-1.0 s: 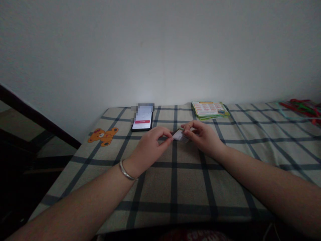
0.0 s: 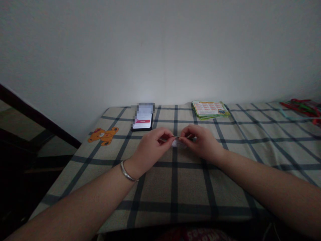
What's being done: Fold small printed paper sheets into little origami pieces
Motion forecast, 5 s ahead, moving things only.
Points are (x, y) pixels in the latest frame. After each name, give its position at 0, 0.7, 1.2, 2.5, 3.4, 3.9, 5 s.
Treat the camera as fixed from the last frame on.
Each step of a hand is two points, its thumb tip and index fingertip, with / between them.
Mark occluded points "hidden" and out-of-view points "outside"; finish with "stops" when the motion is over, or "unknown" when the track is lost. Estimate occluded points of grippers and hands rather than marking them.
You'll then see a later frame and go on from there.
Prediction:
left hand: (173, 139)/(173, 140) (169, 135)/(165, 137) (167, 133)/(167, 130) (168, 139)/(168, 140) (166, 148)/(173, 146) (160, 155)/(171, 151) (156, 161)/(170, 155)
right hand: (180, 139)/(182, 140) (179, 139)/(180, 139) (181, 135)/(180, 133) (183, 138)/(180, 138) (182, 138)/(178, 140) (179, 152)/(174, 152) (178, 153)/(174, 153)

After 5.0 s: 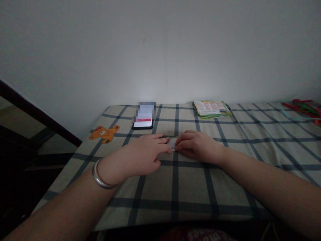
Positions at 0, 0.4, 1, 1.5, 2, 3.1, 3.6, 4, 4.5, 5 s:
small folded printed paper: (174, 143) (173, 143) (174, 143) (176, 144) (177, 143) (177, 141) (177, 142) (179, 140) (179, 137) (177, 136)
left hand: (157, 159)/(172, 154) (160, 156)/(170, 156) (160, 152)/(169, 156) (159, 153)/(171, 155) (157, 153)/(169, 156) (168, 145)/(172, 135) (167, 140)/(172, 133) (170, 138)/(175, 135) (171, 138)/(175, 139) (167, 137)/(172, 137)
right hand: (180, 151)/(176, 152) (182, 152)/(172, 153) (181, 153)/(174, 152) (189, 150)/(184, 152) (197, 148)/(191, 151) (185, 148)/(182, 138) (185, 142)/(180, 134) (189, 135)/(182, 129) (188, 136)/(184, 134) (188, 139)/(185, 139)

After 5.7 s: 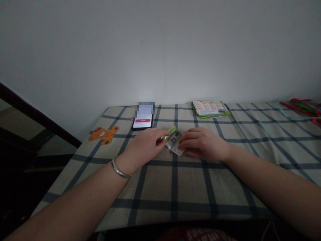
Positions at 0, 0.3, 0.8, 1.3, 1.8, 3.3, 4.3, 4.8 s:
left hand: (165, 141)/(170, 136) (167, 144)/(168, 139) (171, 149)/(175, 151) (171, 152)/(175, 153) (172, 154)/(179, 152) (174, 154)/(181, 150) (173, 156)/(182, 147) (173, 154)/(181, 147)
right hand: (185, 154)/(179, 150) (183, 154)/(178, 152) (188, 150)/(182, 149) (188, 147)/(184, 148) (185, 139)/(185, 141) (183, 137)/(184, 138) (186, 141)/(183, 142) (187, 141)/(181, 142)

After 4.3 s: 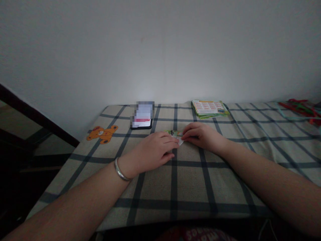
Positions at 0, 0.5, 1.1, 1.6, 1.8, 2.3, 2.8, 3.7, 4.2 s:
left hand: (173, 155)/(181, 146) (172, 154)/(181, 146) (173, 155)/(177, 150) (174, 154)/(180, 148) (173, 155)/(180, 150) (172, 156)/(182, 150) (170, 154)/(180, 150) (171, 155)/(178, 151) (171, 149)/(175, 145)
right hand: (185, 140)/(182, 141) (186, 140)/(181, 141) (184, 148)/(180, 148) (188, 143)/(184, 145) (189, 141)/(186, 142) (193, 138)/(191, 140) (195, 137)/(192, 138) (192, 136)/(191, 136) (187, 136)/(190, 138)

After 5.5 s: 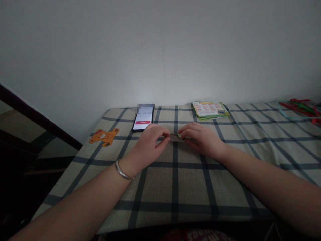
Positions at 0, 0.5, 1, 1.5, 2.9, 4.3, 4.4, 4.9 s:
small folded printed paper: (175, 137) (174, 138) (180, 144) (183, 147) (177, 143) stops
left hand: (168, 137)/(169, 138) (168, 141)/(170, 126) (168, 142)/(172, 124) (173, 150)/(178, 146) (168, 147)/(172, 145) (169, 152)/(179, 152) (169, 152)/(179, 153) (172, 152)/(180, 150)
right hand: (185, 141)/(181, 141) (184, 138)/(183, 138) (183, 137)/(180, 135) (183, 139)/(180, 134) (185, 147)/(183, 148) (182, 140)/(183, 142) stops

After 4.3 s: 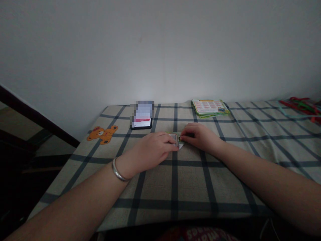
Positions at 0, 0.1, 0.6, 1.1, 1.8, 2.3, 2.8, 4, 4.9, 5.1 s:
left hand: (168, 150)/(178, 150) (168, 150)/(178, 151) (171, 150)/(179, 148) (171, 152)/(181, 150) (173, 152)/(182, 149) (174, 153)/(181, 150) (172, 153)/(179, 152) (168, 155)/(181, 153) (170, 154)/(181, 152) (173, 153)/(181, 153)
right hand: (181, 138)/(182, 140) (181, 137)/(182, 139) (180, 138)/(182, 139) (181, 138)/(182, 138) (186, 142)/(183, 142) (186, 147)/(182, 149) (186, 149)/(182, 151) (191, 144)/(191, 145) (197, 139)/(198, 141) (197, 138)/(198, 141)

